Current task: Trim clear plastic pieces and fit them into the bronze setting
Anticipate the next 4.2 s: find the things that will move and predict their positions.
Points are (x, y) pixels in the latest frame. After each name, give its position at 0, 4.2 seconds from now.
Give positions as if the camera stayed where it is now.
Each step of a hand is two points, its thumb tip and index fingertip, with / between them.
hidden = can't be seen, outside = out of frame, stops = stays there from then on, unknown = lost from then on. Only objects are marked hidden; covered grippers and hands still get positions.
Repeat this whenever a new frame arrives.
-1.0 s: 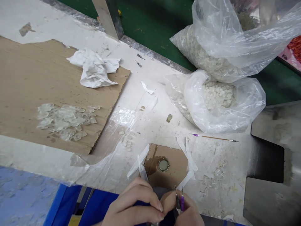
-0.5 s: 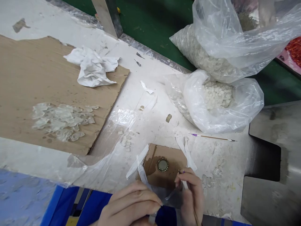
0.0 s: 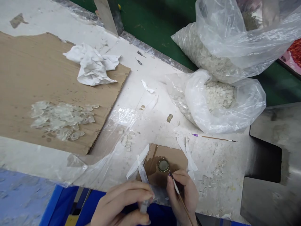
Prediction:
thin wooden tool with purple tip: (179, 195) (184, 216)
small clear plastic piece: (143, 207) (157, 224)
left hand: (147, 218)/(153, 200) outside/(160, 218)
right hand: (172, 176)/(168, 183) outside

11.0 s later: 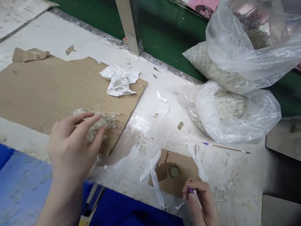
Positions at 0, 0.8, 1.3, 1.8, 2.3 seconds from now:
thin wooden tool with purple tip: hidden (198, 204) (193, 203) (209, 217) (204, 222)
small metal snips: hidden hidden hidden (185, 203) (179, 210)
small clear plastic piece: hidden hidden (158, 191) (164, 201) (167, 207)
left hand: (102, 123)/(105, 118) (125, 151)/(138, 146) (154, 191)/(160, 183) (161, 205)/(158, 198) (164, 211)/(162, 208)

